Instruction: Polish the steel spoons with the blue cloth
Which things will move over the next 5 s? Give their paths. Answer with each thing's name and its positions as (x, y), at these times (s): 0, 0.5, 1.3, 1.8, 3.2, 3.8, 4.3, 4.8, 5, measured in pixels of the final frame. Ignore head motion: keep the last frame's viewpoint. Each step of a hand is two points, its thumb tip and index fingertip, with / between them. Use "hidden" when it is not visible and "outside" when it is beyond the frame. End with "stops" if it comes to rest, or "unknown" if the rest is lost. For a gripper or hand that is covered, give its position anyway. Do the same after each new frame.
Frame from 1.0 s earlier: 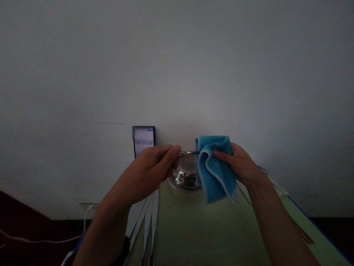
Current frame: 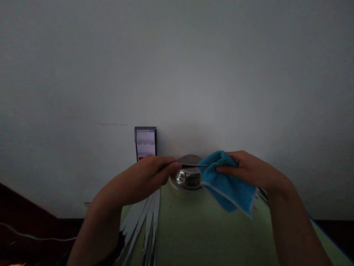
blue cloth: (228, 183) (223, 184) (219, 192) (225, 185) (224, 185) (211, 150) (204, 150) (209, 148) (209, 150)
steel spoon: (192, 166) (189, 167) (187, 171) (189, 167) (195, 168) (201, 175) (203, 166) (205, 157) (205, 154)
left hand: (182, 166)/(172, 180) (178, 168)/(168, 183) (178, 172)/(175, 182) (177, 168)/(168, 183) (190, 168)/(174, 183) (210, 179)/(207, 186) (206, 176)/(204, 181) (203, 159)/(190, 184) (205, 170)/(196, 186)
right hand: (218, 171)/(210, 168) (213, 172)/(207, 169) (207, 185)/(200, 175) (213, 172)/(210, 171) (212, 168)/(215, 172) (220, 137)/(213, 139) (212, 140)/(208, 142) (217, 137)/(210, 140) (216, 137)/(211, 142)

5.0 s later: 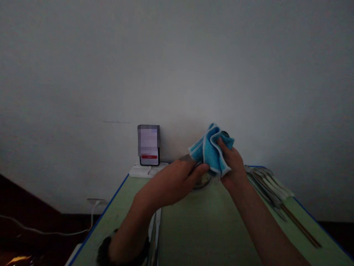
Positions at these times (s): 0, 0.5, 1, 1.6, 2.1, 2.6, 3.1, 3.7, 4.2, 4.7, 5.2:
blue cloth: (212, 149) (206, 184) (233, 189) (216, 191) (235, 188) (230, 188) (223, 192) (230, 182) (213, 183) (216, 189) (222, 193)
steel spoon: (208, 154) (204, 158) (201, 162) (197, 161) (210, 166) (203, 166) (197, 167) (199, 162) (193, 168) (192, 167) (201, 167)
left hand: (208, 169)/(199, 185) (195, 160)/(187, 165) (175, 155)/(176, 160) (196, 164)/(190, 176) (197, 176)/(202, 156) (187, 174)/(189, 155) (197, 178)/(204, 160) (179, 169)/(185, 152) (185, 158)/(191, 167) (190, 173)/(184, 164) (201, 172)/(201, 166)
right hand: (219, 136)/(213, 141) (196, 163)/(195, 169) (217, 170)/(220, 179) (203, 171)/(208, 178) (218, 170)/(223, 178) (214, 171)/(217, 178) (206, 173)/(209, 178) (219, 168)/(218, 171) (203, 175)/(201, 166) (204, 179)/(202, 169) (207, 176)/(208, 178)

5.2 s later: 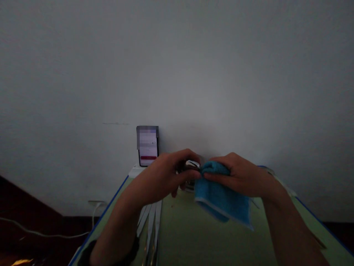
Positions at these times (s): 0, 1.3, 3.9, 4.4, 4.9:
blue cloth: (221, 195) (227, 185) (253, 151) (233, 148) (217, 146)
steel spoon: (199, 168) (194, 152) (217, 167) (210, 170) (207, 172)
left hand: (199, 173)/(200, 167) (178, 145)/(175, 129) (212, 180)/(210, 190) (208, 179)/(207, 184) (222, 177)/(207, 188)
right hand: (206, 177)/(207, 179) (212, 166)/(224, 174) (208, 151)/(205, 164) unknown

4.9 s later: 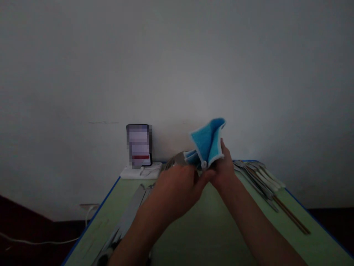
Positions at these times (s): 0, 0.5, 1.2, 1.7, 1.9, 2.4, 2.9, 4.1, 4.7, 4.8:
blue cloth: (208, 143) (196, 137) (200, 135) (197, 138) (204, 138) (197, 136) (204, 134) (211, 129) (195, 136) (195, 138)
steel spoon: (197, 168) hidden hidden hidden (200, 164) (197, 156) (194, 149) (196, 158) hidden hidden
left hand: (211, 173)/(197, 185) (195, 161)/(189, 174) (194, 153)/(189, 176) (200, 163)/(199, 172) (204, 169)/(202, 178) (193, 157)/(191, 171) (193, 159)/(189, 168) (194, 162)/(191, 171) (192, 161)/(192, 168) (196, 165)/(192, 173)
right hand: (218, 137)/(206, 140) (206, 134)/(197, 132) (207, 136)/(205, 132) (206, 133)/(199, 130) (214, 131)/(207, 130) (204, 133)/(198, 134) (223, 126)/(213, 124) (223, 124)/(211, 119) (204, 136)/(194, 136) (205, 136)/(195, 136)

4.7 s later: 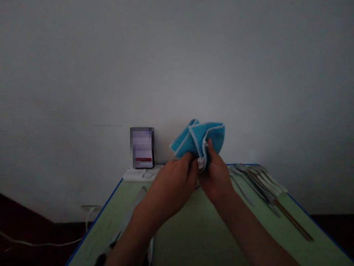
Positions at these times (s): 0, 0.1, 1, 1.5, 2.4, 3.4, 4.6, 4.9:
blue cloth: (199, 140) (200, 143) (191, 147) (222, 135) (210, 138) (227, 132) (203, 186) (206, 170)
steel spoon: hidden hidden hidden (206, 164) (200, 162) (209, 162) (182, 175) (182, 164)
left hand: (197, 165)/(197, 172) (201, 169)/(197, 177) (193, 166)/(190, 187) (200, 178)/(192, 195) (198, 167)/(196, 177) (202, 173)/(199, 184) (184, 162)/(175, 187) (179, 156)/(171, 181)
right hand: (208, 141)/(199, 141) (209, 141)/(199, 141) (204, 146)/(195, 154) (232, 129)/(227, 127) (222, 131)/(212, 131) (235, 126)/(226, 128) (206, 194)/(192, 157) (207, 152)/(203, 144)

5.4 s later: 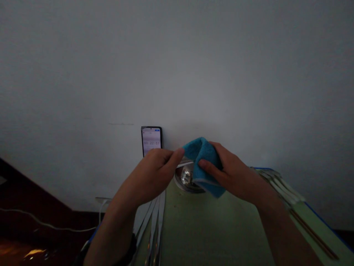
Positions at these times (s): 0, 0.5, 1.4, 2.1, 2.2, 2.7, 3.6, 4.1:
blue cloth: (205, 166) (213, 176) (222, 182) (211, 158) (206, 148) (225, 146) (220, 140) (213, 141)
steel spoon: (187, 163) (188, 165) (193, 167) (190, 153) (189, 153) (210, 171) (210, 167) (212, 169)
left hand: (188, 151)/(177, 176) (187, 153)/(177, 178) (193, 156)/(183, 179) (184, 155)/(175, 172) (187, 155)/(181, 171) (206, 183)/(210, 185) (209, 179)/(206, 180) (215, 177)/(209, 180)
right hand: (201, 162)/(202, 146) (207, 170)/(203, 154) (211, 167)/(213, 167) (222, 140)/(211, 139) (225, 133)/(210, 135) (234, 133)/(227, 131) (230, 131)/(223, 132) (224, 134)/(216, 136)

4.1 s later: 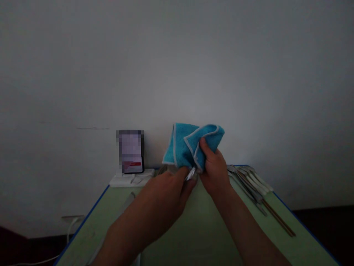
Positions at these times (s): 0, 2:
blue cloth: (191, 146) (183, 170)
steel spoon: (191, 174) (125, 120)
left hand: (193, 181)/(189, 185) (149, 148)/(139, 155)

